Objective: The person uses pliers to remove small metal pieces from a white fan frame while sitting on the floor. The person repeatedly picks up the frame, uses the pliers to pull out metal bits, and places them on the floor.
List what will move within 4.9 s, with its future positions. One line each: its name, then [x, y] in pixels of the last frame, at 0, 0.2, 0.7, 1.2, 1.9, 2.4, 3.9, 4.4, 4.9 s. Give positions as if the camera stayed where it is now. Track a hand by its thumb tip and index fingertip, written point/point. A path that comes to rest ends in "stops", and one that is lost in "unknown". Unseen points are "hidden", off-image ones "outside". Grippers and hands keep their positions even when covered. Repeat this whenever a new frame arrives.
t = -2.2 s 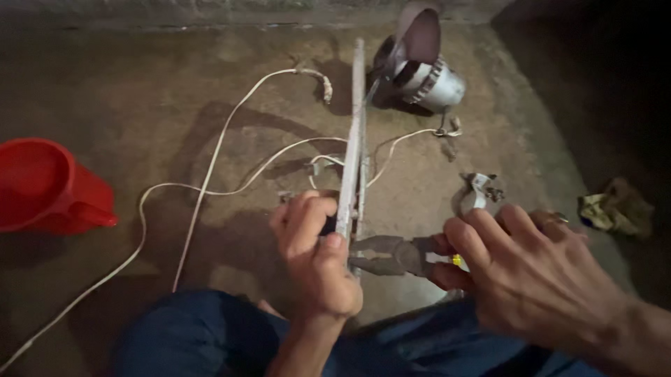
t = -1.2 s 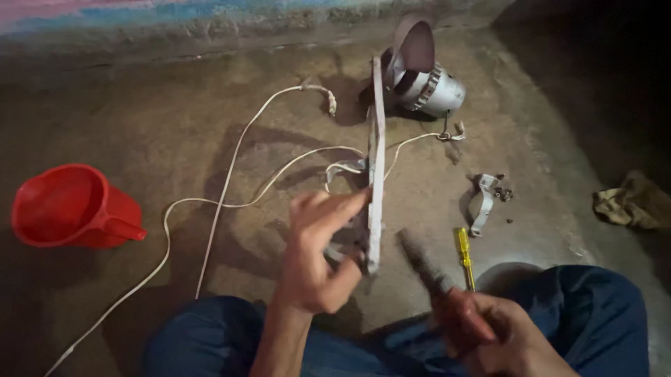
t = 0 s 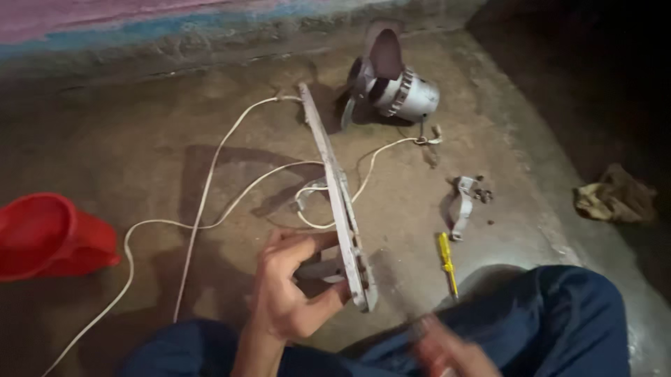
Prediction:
white metal fan frame: [340, 199] [339, 201] [346, 193] [331, 199] [345, 181] [355, 175] [337, 175] [344, 173] [349, 172]
red-handled pliers: [421, 333] [463, 305] [448, 314] [413, 254] [377, 274] stops
left hand: [352, 289]/[346, 238] [348, 289]/[345, 240] [355, 292]/[352, 245] [344, 287]/[338, 234] [349, 250]/[344, 233] [351, 247]/[339, 237] [327, 237]/[315, 220] [322, 241]/[322, 218] [328, 242]/[326, 219]
right hand: [425, 348]/[417, 302] [466, 332]/[473, 294] [434, 361]/[427, 330] [410, 292]/[416, 248] [355, 264]/[347, 263] [354, 264]/[345, 267] [333, 263]/[331, 264] [324, 257]/[323, 255] [332, 262]/[329, 263]

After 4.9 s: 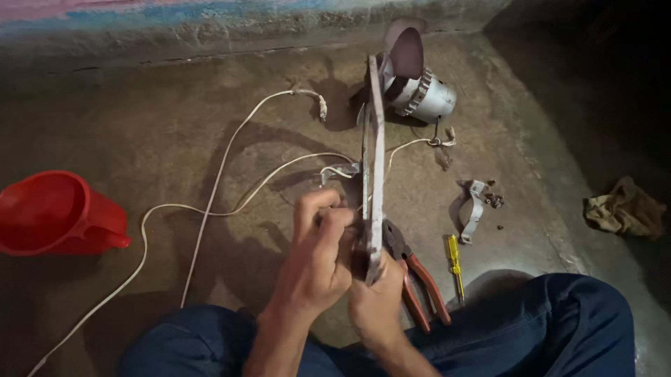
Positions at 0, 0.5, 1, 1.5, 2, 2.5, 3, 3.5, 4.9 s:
right hand: [349, 257]/[346, 258] [353, 247]/[348, 253] [347, 255]/[346, 255] [349, 254]/[347, 258] [352, 254]/[351, 256] [357, 245]/[351, 250] [351, 253]/[350, 255] stops

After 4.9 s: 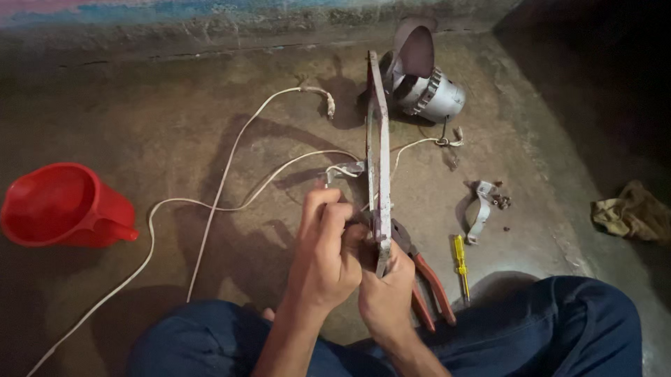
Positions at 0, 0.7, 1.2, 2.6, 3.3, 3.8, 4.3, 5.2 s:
white metal fan frame: [380, 165] [388, 165] [389, 165] [383, 184] [375, 173] [356, 198] [348, 194] [353, 193]
small metal bolt: hidden hidden hidden [344, 222] [402, 217] [444, 214] [510, 217] [502, 209]
curved metal bracket: hidden hidden hidden [363, 266] [358, 273] [337, 254] hidden hidden
left hand: [354, 225]/[351, 210] [367, 229]/[367, 213] [367, 231]/[363, 212] [346, 229]/[342, 215] [342, 229]/[345, 222] [321, 232]/[325, 221] [296, 228]/[298, 219] [312, 227]/[309, 244]
right hand: [358, 246]/[353, 246] [365, 243]/[363, 246] [366, 245]/[364, 245] [417, 242]/[422, 214] [361, 236]/[345, 218] [443, 228]/[449, 206] [514, 220]/[519, 212] [511, 217]/[509, 206]

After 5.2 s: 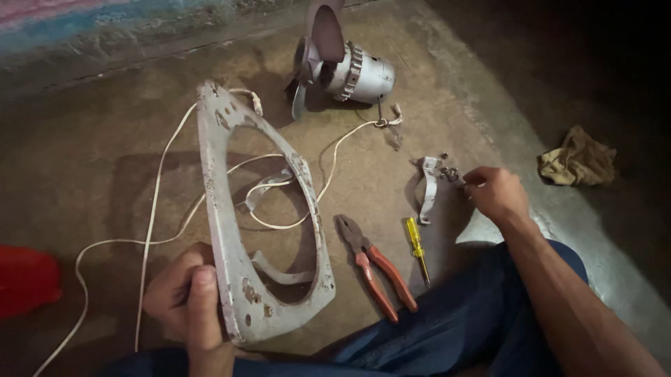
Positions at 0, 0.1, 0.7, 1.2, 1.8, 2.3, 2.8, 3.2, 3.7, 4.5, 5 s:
white metal fan frame: [262, 215] [262, 215] [271, 216] [274, 224] [267, 221] [246, 223] [235, 252] [242, 250] [288, 240] [348, 190] [323, 179]
red-handled pliers: [369, 260] [369, 260] [369, 260] [368, 261] [357, 304] [314, 333] [296, 347] [308, 344] [342, 342] [429, 325] [389, 287]
curved metal bracket: hidden hidden [218, 290] [237, 297] [228, 301] [189, 289] hidden hidden hidden hidden [197, 261]
left hand: [206, 271]/[222, 282] [205, 272]/[224, 277] [229, 291]/[230, 274] [259, 297]/[264, 264] [245, 291]/[248, 270] [209, 285]/[217, 256] [193, 345]/[181, 309] [231, 350]/[193, 319] [222, 329]/[182, 305] [318, 289]/[295, 257] [281, 275]/[268, 239]
right hand: [471, 190]/[468, 179] [468, 186]/[467, 176] [452, 191]/[455, 179] [377, 299]/[381, 279] [389, 354]/[363, 310] [335, 362]/[323, 332] [323, 358]/[311, 360] outside/[318, 346] [366, 359]/[339, 348] [467, 329]/[420, 324] [443, 272]/[404, 283]

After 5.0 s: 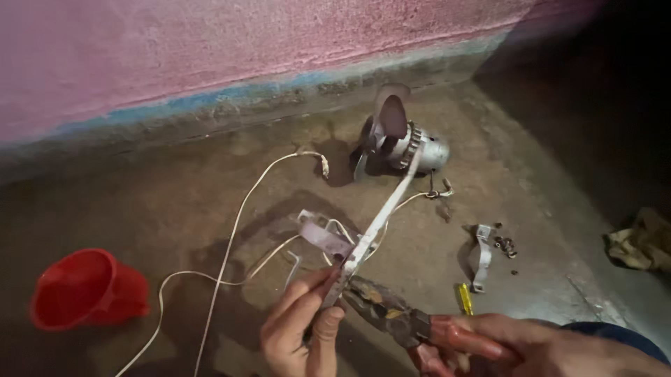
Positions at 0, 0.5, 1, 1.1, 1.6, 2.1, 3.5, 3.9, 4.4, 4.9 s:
white metal fan frame: [375, 232] [367, 239] [364, 245] [367, 248] [355, 255] [356, 244] [396, 284] [425, 287] [383, 276] [329, 262]
red-handled pliers: [425, 330] [438, 355] [459, 351] [450, 345] [441, 328] [419, 368] outside outside outside outside
left hand: [340, 303]/[331, 275] [325, 307]/[323, 289] [338, 308]/[336, 288] [340, 307]/[336, 289] [337, 323]/[324, 288] [349, 334]/[337, 295] outside outside outside/[398, 364] [302, 323]/[265, 303]
right hand: [476, 325]/[440, 332] [471, 333]/[442, 337] [486, 365]/[483, 369] [469, 361]/[482, 352] [448, 356]/[471, 305] outside/[420, 355] outside outside outside/[434, 358] outside/[435, 364]

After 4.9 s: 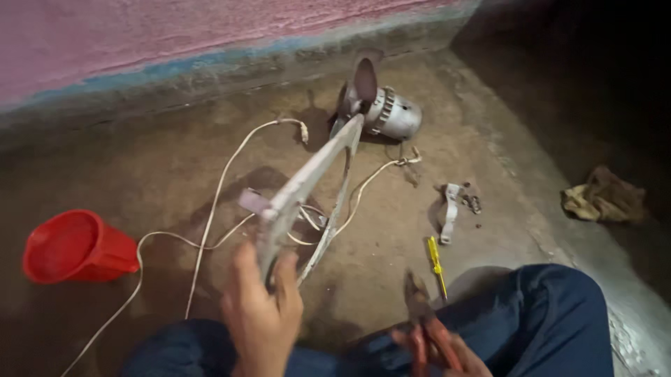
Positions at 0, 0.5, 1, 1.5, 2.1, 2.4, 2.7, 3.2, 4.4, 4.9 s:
white metal fan frame: [311, 204] [312, 223] [361, 244] [364, 237] [330, 237] [345, 254] [364, 253] [381, 247] [439, 271] [432, 270]
red-handled pliers: [426, 323] [431, 337] [452, 318] [462, 312] [457, 317] [428, 286] [438, 261] [469, 260] [554, 323] [547, 313]
left hand: [287, 256]/[254, 240] [281, 255]/[265, 244] [345, 219]/[344, 197] [371, 186]/[367, 171] [313, 172]/[323, 165] [322, 220]/[334, 199] [357, 256]/[359, 239] [385, 283]/[378, 254] [470, 320]/[462, 289] [453, 316]/[435, 280]
right hand: [420, 335]/[411, 307] [442, 326]/[432, 304] [471, 316]/[464, 297] [478, 308]/[474, 293] [459, 312]/[460, 303] [448, 310]/[452, 293] [475, 306]/[475, 279] [496, 281]/[534, 236] [542, 310]/[540, 332] [544, 309]/[545, 331]

